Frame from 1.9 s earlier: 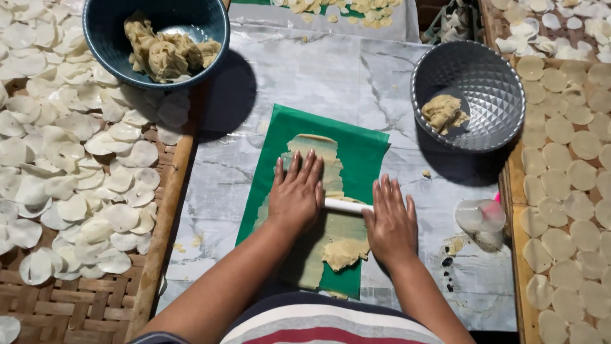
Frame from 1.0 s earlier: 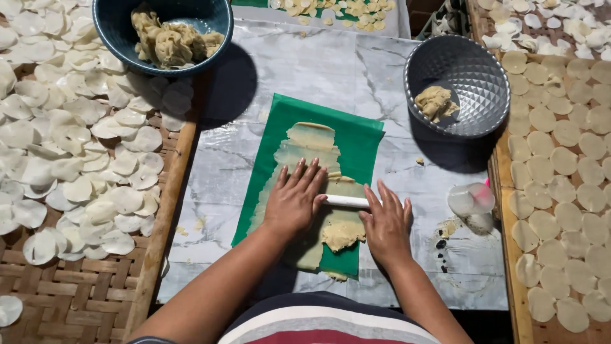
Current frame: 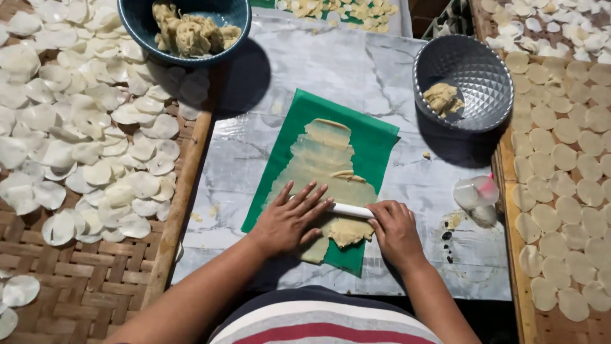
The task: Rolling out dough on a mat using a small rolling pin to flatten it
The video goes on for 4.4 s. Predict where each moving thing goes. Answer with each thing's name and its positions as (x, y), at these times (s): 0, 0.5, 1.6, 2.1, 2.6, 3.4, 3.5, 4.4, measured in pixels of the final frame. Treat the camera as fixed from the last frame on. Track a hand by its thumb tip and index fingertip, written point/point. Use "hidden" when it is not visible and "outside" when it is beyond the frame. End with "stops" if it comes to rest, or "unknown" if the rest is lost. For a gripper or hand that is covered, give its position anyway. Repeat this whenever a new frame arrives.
left hand: (324, 232)/(332, 199) (329, 193)/(326, 170) (324, 179)/(319, 152) (324, 181)/(315, 156) (325, 166)/(311, 137) (326, 169)/(316, 145) (326, 168)/(317, 143) (328, 179)/(312, 154)
right hand: (365, 221)/(365, 208) (378, 231)/(379, 207) (373, 196)/(381, 207) (373, 197)/(380, 169) (373, 188)/(380, 197) (376, 182)/(380, 194) (375, 185)/(379, 196) (373, 198)/(385, 216)

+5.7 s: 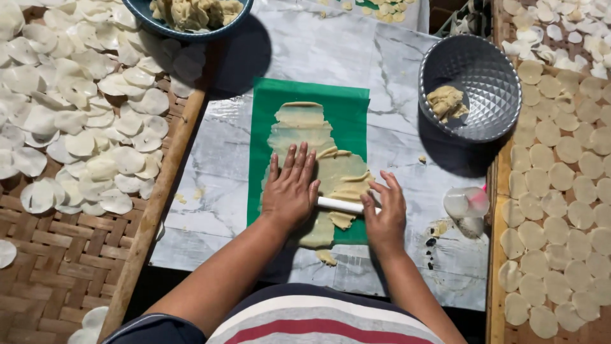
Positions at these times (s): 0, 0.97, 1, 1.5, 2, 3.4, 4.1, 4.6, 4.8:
small white rolling pin: (338, 204) (340, 192) (341, 194) (336, 198) (335, 196) (338, 196) (334, 199) (333, 194) (333, 178)
left hand: (320, 182)/(313, 152) (321, 165)/(317, 138) (321, 163)/(316, 137) (321, 170)/(315, 143) (319, 162)/(313, 133) (317, 174)/(315, 143) (308, 183)/(305, 152) (308, 176)/(306, 146) (314, 145)/(307, 117)
right hand: (360, 196)/(368, 184) (355, 207)/(367, 200) (354, 207)/(367, 200) (358, 197)/(377, 175) (357, 187)/(376, 167) (356, 205)/(377, 181) (355, 210)/(373, 185) (347, 204)/(369, 182) (352, 171)/(374, 151)

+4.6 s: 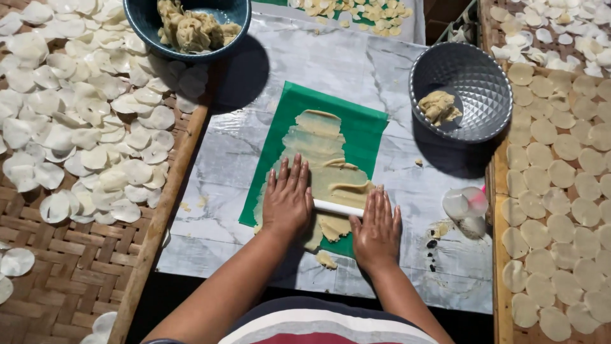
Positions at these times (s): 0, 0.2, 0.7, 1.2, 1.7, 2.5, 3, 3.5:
small white rolling pin: (335, 207) (335, 192) (339, 205) (336, 222) (334, 230) (326, 217) (328, 230) (328, 228)
left hand: (310, 190)/(306, 162) (314, 160)/(306, 134) (315, 162)/(305, 135) (314, 201)/(310, 171) (310, 214)/(308, 184) (305, 184)/(297, 157) (303, 180)/(286, 150) (304, 187)/(288, 162)
right hand: (350, 217)/(371, 193) (353, 184)/(374, 163) (379, 176)/(391, 159) (366, 218)/(380, 196) (353, 236)/(372, 209) (346, 213)/(361, 189) (364, 203)/(376, 181) (354, 206)/(369, 180)

